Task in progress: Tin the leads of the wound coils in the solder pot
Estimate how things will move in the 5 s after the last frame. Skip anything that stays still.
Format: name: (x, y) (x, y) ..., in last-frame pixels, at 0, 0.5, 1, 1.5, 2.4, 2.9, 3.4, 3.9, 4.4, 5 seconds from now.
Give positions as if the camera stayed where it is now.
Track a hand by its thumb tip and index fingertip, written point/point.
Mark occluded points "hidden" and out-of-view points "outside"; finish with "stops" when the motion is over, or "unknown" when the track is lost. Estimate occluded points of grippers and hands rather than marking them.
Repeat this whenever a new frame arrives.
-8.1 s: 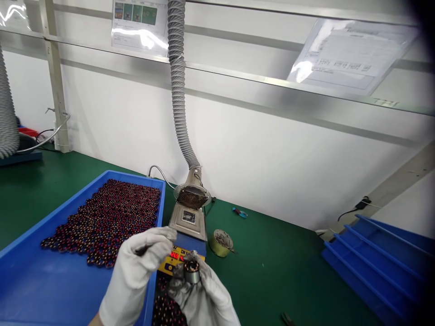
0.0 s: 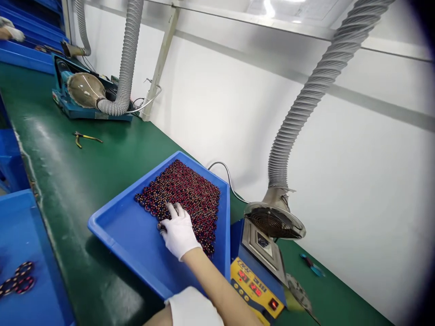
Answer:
right hand: (160, 234)/(160, 228) outside/(245, 315) outside outside outside outside/(326, 313) outside/(326, 318) outside outside/(330, 321) outside/(323, 316)

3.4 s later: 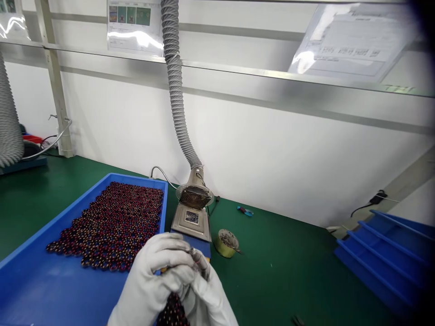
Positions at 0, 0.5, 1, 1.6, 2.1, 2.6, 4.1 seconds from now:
wound coil with metal ring: (192, 268) (191, 268) (190, 268) (190, 267) (183, 273) hidden (194, 258)
left hand: (189, 276)/(191, 263) (186, 270)/(188, 272) (171, 270)/(184, 271) (171, 269)/(184, 274) (185, 254)/(193, 251) (180, 254)/(179, 247) (148, 283)/(155, 266)
right hand: (188, 269)/(188, 253) (197, 255)/(194, 254) (192, 266)/(192, 253) (194, 265)/(197, 252) unknown

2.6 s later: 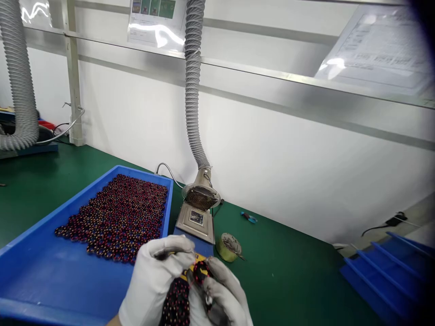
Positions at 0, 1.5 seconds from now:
left hand: (191, 253)/(191, 247) (156, 278)/(164, 262)

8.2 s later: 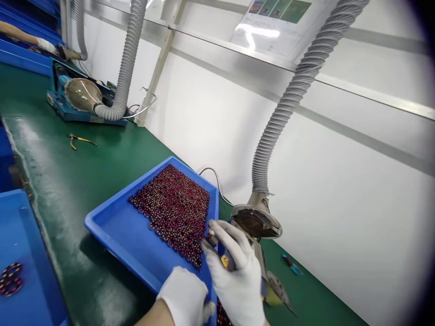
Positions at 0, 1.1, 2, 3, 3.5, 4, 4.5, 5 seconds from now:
wound coil with metal ring: hidden hidden outside outside outside (322, 317) (319, 317) (298, 307)
left hand: (215, 305)/(202, 297) (212, 291)/(199, 292) (215, 291)/(202, 285) outside outside (316, 315)/(335, 311) outside/(345, 321) (323, 306)/(336, 308)
right hand: (208, 239)/(208, 225) (235, 297)/(240, 312) outside outside outside/(315, 302) (331, 318)/(307, 294) (310, 304)/(296, 291) (305, 295)/(302, 291)

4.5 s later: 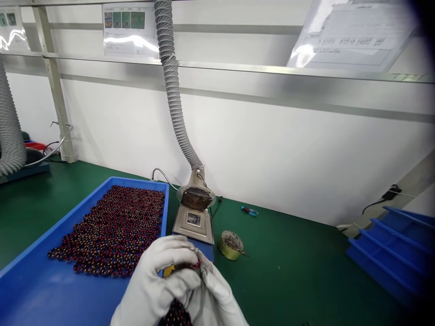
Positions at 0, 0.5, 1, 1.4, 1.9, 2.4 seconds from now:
wound coil with metal ring: (193, 269) (195, 267) (193, 275) (190, 270) (184, 267) (190, 266)
left hand: (192, 275)/(197, 261) (179, 260)/(189, 254) (165, 254)/(168, 254) (171, 269)/(174, 270) (175, 243)/(181, 242) (171, 252)/(170, 242)
right hand: (198, 259)/(192, 254) (200, 252)/(197, 249) (197, 266)/(189, 262) (195, 257)/(192, 252) (182, 278)/(187, 280) (185, 278)/(194, 280)

